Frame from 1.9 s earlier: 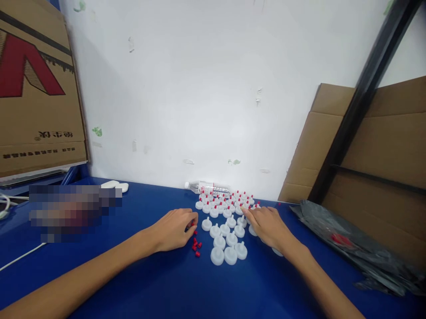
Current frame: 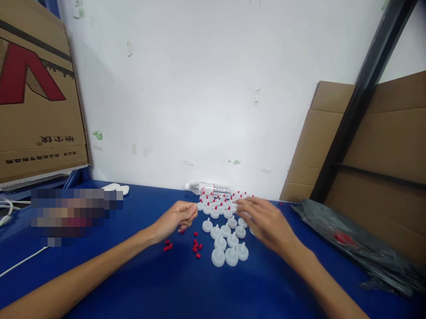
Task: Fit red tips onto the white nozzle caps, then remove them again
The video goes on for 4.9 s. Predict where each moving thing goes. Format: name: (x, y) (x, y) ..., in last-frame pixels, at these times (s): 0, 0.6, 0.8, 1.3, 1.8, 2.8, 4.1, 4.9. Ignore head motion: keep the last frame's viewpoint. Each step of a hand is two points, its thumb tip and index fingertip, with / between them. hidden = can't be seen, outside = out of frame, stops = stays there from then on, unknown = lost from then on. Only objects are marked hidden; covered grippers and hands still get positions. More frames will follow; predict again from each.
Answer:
white nozzle cap: (235, 208) (254, 230) (254, 230) hidden hidden hidden hidden hidden
white nozzle cap: hidden hidden hidden (255, 229) (248, 210) (215, 231) (249, 219) hidden
left hand: (201, 205)/(189, 220) (193, 211)/(196, 215) (193, 213)/(195, 213) (198, 222)/(194, 227) (199, 221)/(192, 229) (213, 220)/(199, 236) (199, 217)/(199, 221) (198, 224)/(194, 228)
right hand: (241, 214)/(233, 215) (246, 211)/(249, 216) (246, 210)/(253, 222) (250, 228)/(256, 226) (248, 213)/(248, 208) (218, 238)/(212, 226) (253, 217)/(259, 224) (255, 228)/(259, 227)

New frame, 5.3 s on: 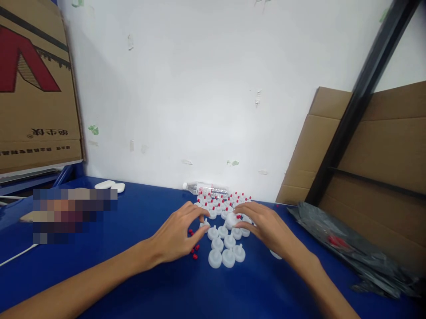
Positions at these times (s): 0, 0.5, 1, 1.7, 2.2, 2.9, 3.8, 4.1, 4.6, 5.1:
white nozzle cap: (231, 220) (220, 231) (218, 232) (216, 226) (249, 214) hidden hidden hidden hidden hidden
white nozzle cap: hidden hidden hidden hidden hidden (259, 227) (238, 215) (219, 230) (224, 227) (255, 214)
small red tip: (238, 217) (216, 231) (210, 224) hidden hidden hidden hidden hidden hidden hidden
small red tip: hidden hidden hidden hidden hidden hidden (231, 210) (209, 225) hidden hidden
left hand: (207, 227)/(211, 219) (216, 233)/(218, 219) (212, 229)/(213, 227) (211, 216)/(200, 235) (198, 217)/(197, 222) (191, 220)/(196, 223) (194, 214)/(188, 226) (212, 232)/(209, 228) (205, 217)/(193, 232) (197, 219)/(194, 224)
right hand: (237, 225)/(234, 215) (218, 238)/(214, 222) (217, 238)/(213, 225) (226, 225)/(217, 223) (246, 213)/(246, 211) (258, 219)/(263, 222) (238, 219)/(235, 211) (218, 240)/(214, 228) (228, 229)/(219, 223) (255, 214)/(255, 210)

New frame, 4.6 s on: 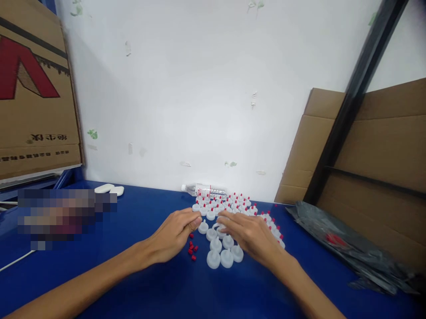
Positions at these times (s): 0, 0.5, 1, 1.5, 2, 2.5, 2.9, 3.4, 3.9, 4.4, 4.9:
white nozzle cap: (222, 228) (253, 214) (253, 229) stops
white nozzle cap: hidden hidden hidden (267, 234) (267, 234) (271, 227) (259, 209) (223, 221) (216, 232) (212, 230) (254, 212)
small red tip: hidden hidden hidden hidden hidden hidden hidden (215, 217) (207, 232) hidden hidden
left hand: (203, 218)/(192, 233) (195, 221)/(192, 226) (193, 223)/(192, 229) (193, 226)/(192, 232) (194, 225)/(191, 233) (194, 224)/(191, 232) (197, 220)/(192, 231) (210, 235)/(211, 228) (209, 233)/(209, 234) (205, 225)/(198, 238) (197, 220)/(196, 227)
right hand: (226, 229)/(216, 223) (253, 214)/(253, 210) (254, 224)/(254, 225) (265, 221)/(269, 223) (268, 231)/(270, 231) (272, 240)/(266, 230) (258, 207)/(254, 194) (223, 230)/(215, 218) (217, 239)/(210, 224) (222, 231)/(211, 220) (250, 210)/(250, 208)

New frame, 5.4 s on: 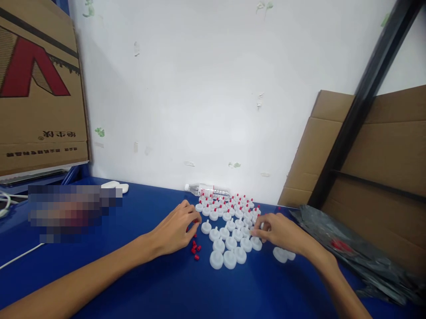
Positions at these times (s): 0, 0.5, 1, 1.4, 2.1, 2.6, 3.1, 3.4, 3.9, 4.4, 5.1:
white nozzle cap: (280, 254) (280, 254) (269, 231) (256, 209) (218, 239) (257, 205) (268, 232) (265, 242) stops
white nozzle cap: (290, 254) (290, 254) (290, 254) (290, 254) (290, 254) (290, 254) (290, 254) (290, 254) (285, 250) (281, 245) (269, 205)
small red tip: hidden (284, 247) (269, 223) (254, 202) hidden hidden hidden hidden hidden hidden hidden
left hand: (197, 224)/(201, 227) (198, 226)/(195, 231) (196, 220)/(192, 225) (198, 214)/(190, 226) (210, 235)/(202, 247) (201, 216)/(197, 226) (197, 222)/(200, 227) (195, 222)/(202, 221) (199, 224)/(198, 227) (197, 226)/(194, 229) (201, 228)/(196, 232)
right hand: (253, 231)/(259, 237) (288, 263)/(273, 246) (266, 229)/(270, 235) (255, 210)/(254, 207) (215, 248)/(212, 239) (255, 207)/(253, 201) (266, 226)/(268, 229) (271, 220)/(273, 228) (290, 262)/(280, 246) (281, 248)/(279, 243) (264, 205)/(260, 203)

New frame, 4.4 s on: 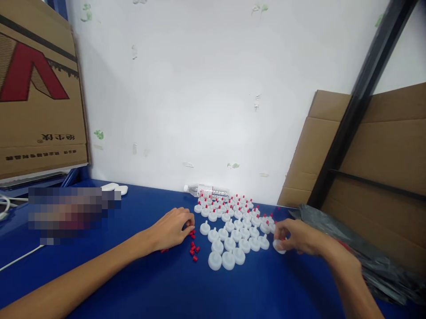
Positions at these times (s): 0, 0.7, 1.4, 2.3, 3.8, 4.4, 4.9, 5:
white nozzle cap: (280, 245) (266, 205) (294, 257) (280, 230) (215, 234) (257, 214) (263, 230) (263, 230)
small red tip: hidden hidden (284, 257) (279, 232) hidden hidden hidden hidden
left hand: (195, 227)/(192, 231) (199, 229)/(195, 233) (198, 220)/(201, 220) (197, 221)/(201, 220) (211, 221)/(201, 243) (198, 217)/(202, 217) (201, 223)/(199, 224) (201, 224)/(199, 225)
right hand: (279, 248)/(278, 243) (262, 205)/(258, 203) (273, 220)/(279, 228) (277, 235)/(274, 230) (216, 240)/(212, 225) (259, 210)/(260, 210) (265, 225)/(264, 227) (264, 225)/(264, 228)

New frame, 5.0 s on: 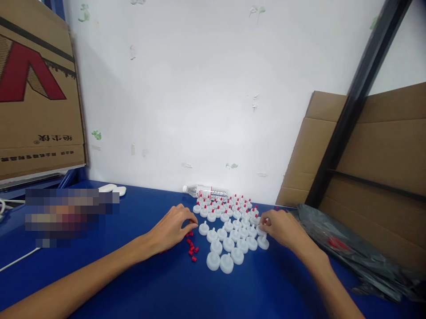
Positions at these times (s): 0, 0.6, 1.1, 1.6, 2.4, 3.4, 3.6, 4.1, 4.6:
white nozzle cap: hidden (268, 223) (262, 210) (218, 237) (252, 208) (263, 227) stops
white nozzle cap: hidden hidden hidden (272, 227) (272, 227) (272, 227) (272, 226) (260, 207) (216, 232)
small red tip: hidden hidden hidden hidden hidden hidden hidden (254, 205) (208, 231)
left hand: (200, 224)/(198, 226) (199, 227)/(197, 232) (198, 215)/(196, 226) (215, 241)/(211, 241) (204, 225)/(196, 237) (199, 226)/(204, 225) (199, 227)/(200, 231) (199, 225)/(195, 233) (210, 235)/(207, 238)
right hand: (263, 225)/(263, 228) (268, 218)/(266, 220) (266, 208)/(266, 209) (217, 238)/(212, 234) (250, 207)/(248, 203) (271, 214)/(271, 220) (271, 220)/(273, 227) (256, 206)/(254, 204) (218, 237)/(209, 223)

